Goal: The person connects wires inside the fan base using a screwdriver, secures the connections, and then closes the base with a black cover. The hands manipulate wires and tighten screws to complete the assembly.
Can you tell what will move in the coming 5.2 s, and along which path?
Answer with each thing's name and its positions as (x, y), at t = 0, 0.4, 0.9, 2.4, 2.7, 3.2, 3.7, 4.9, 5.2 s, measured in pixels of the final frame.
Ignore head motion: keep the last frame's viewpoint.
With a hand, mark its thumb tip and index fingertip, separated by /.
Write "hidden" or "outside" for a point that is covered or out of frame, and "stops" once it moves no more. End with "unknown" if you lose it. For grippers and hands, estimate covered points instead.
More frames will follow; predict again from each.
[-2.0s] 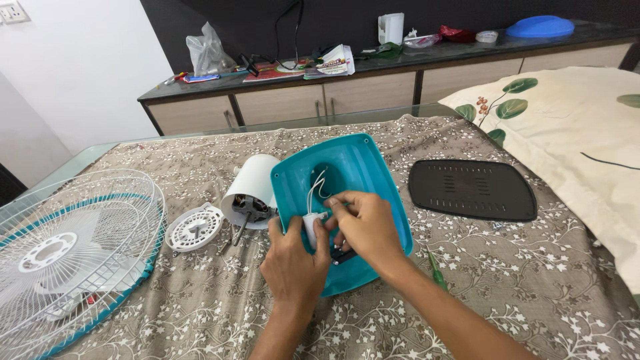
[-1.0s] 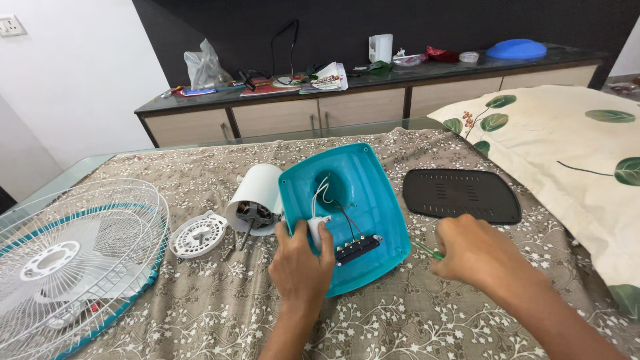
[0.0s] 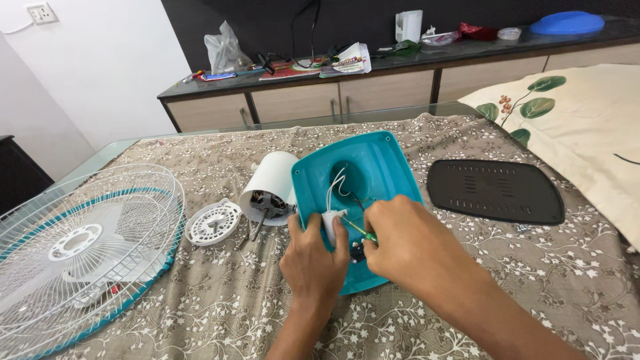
green-handled screwdriver: (369, 237) (372, 237) (373, 236) (358, 225) (357, 224) (352, 222) (354, 224) hidden hidden
right hand: (370, 243)/(373, 232) (374, 245)/(379, 234) (374, 244)/(379, 234) (369, 232)/(373, 230) (358, 231)/(374, 240) (368, 242)/(370, 238) (369, 233)/(369, 231) (363, 234)/(371, 234) (356, 228)/(372, 230)

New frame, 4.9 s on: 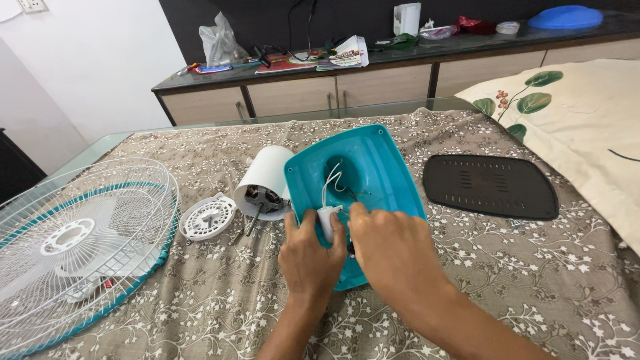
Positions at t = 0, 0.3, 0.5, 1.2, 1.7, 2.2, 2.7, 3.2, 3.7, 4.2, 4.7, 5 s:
green-handled screwdriver: hidden hidden hidden (348, 213) (356, 219) (358, 218) (361, 218) (359, 219) (357, 219) (368, 223) stops
right hand: (357, 228)/(366, 227) (350, 221)/(367, 223) (354, 235)/(355, 209) (351, 215)/(367, 224) (359, 230)/(366, 215) (363, 229)/(364, 225) (357, 227)/(363, 203) (353, 221)/(366, 227) (369, 226)/(370, 222) (362, 228)/(374, 227) (359, 225)/(377, 231) (357, 226)/(374, 231)

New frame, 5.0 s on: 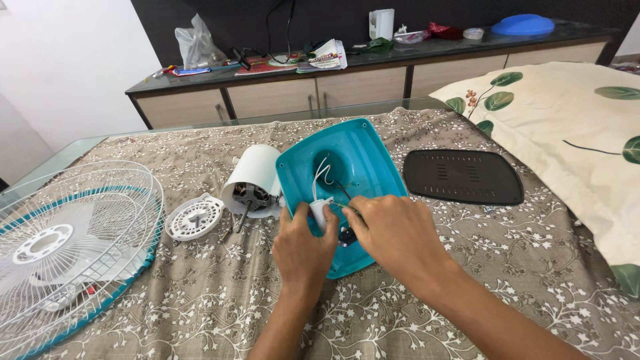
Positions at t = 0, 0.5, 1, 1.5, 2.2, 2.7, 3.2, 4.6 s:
white cylindrical capacitor with wires: (319, 213) (319, 214) (316, 212) (336, 217) (320, 213) stops
left hand: (328, 207)/(313, 219) (330, 207)/(313, 218) (323, 206)/(309, 201) (323, 204)/(310, 200) stops
right hand: (345, 212)/(360, 217) (349, 219)/(359, 214) (368, 216)/(356, 205) (367, 217)/(353, 205) (364, 216)/(356, 206) (344, 205)/(358, 206) (368, 206)/(356, 193) (359, 212)/(361, 196)

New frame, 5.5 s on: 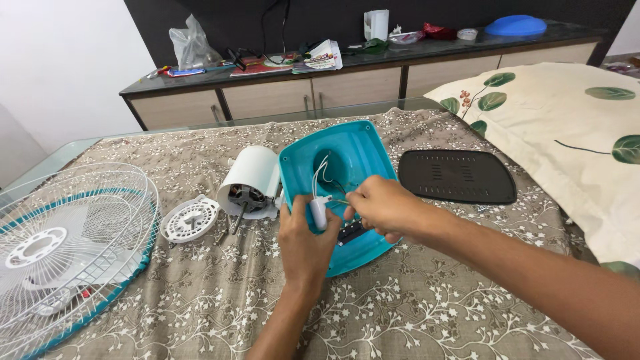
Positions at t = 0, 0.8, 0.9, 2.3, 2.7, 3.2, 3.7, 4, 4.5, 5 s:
green-handled screwdriver: (346, 203) hidden hidden hidden hidden hidden hidden (340, 201) (395, 209) (421, 218)
right hand: (349, 197)/(351, 218) (356, 214)/(349, 200) (354, 215)/(351, 206) (354, 205)/(352, 202) (364, 206)/(363, 207) (348, 223)/(351, 222) (342, 203)/(360, 211) (346, 202)/(359, 217) (384, 212)/(392, 207) (403, 217)/(413, 209)

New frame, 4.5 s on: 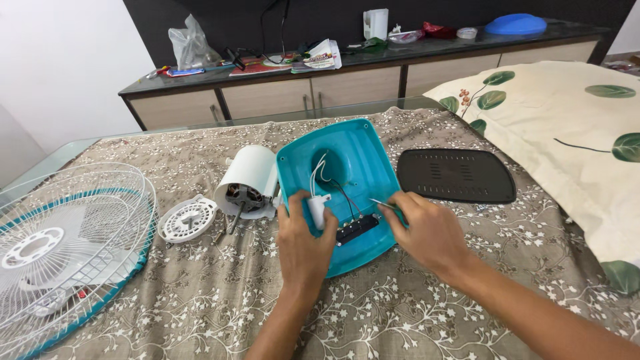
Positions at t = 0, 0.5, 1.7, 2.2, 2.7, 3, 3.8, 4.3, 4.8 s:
green-handled screwdriver: (394, 209) (420, 217) (353, 209) hidden hidden hidden (339, 206) (374, 213) (427, 219)
left hand: (326, 210)/(306, 194) (328, 208)/(309, 196) (327, 205)/(305, 198) (328, 208)/(318, 210) (328, 211)/(316, 210) (328, 207)/(316, 207) (328, 210)/(315, 206) (319, 204)/(315, 205) (302, 199)/(305, 203)
right hand: (383, 212)/(391, 207) (402, 217)/(412, 209) (351, 215)/(353, 208) (360, 216)/(354, 207) (336, 214)/(334, 212) (338, 209)/(339, 205) (346, 210)/(355, 207) (370, 219)/(376, 212) (410, 217)/(417, 208)

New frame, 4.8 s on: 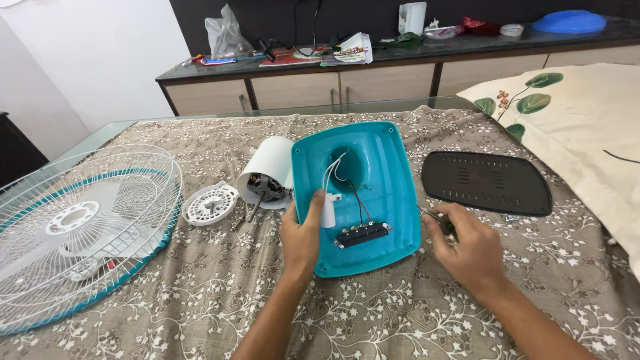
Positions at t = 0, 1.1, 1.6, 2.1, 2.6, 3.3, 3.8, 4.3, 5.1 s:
green-handled screwdriver: (445, 224) (395, 234) (366, 211) (360, 200) (363, 209) hidden hidden (424, 218) (464, 235)
left hand: (318, 193)/(321, 198) (331, 194)/(329, 204) (331, 194)/(328, 203) (331, 194)/(329, 204) (330, 194)/(329, 203) (329, 195)/(325, 202) (330, 196)/(325, 196) (332, 196)/(326, 200) (340, 206)/(330, 200)
right hand: (427, 221)/(436, 212) (394, 242)/(396, 231) (363, 216)/(366, 209) (356, 205)/(359, 200) (358, 214)/(363, 210) (344, 229)/(349, 225) (353, 208)/(358, 210) (422, 226)/(429, 219) (445, 234)/(448, 225)

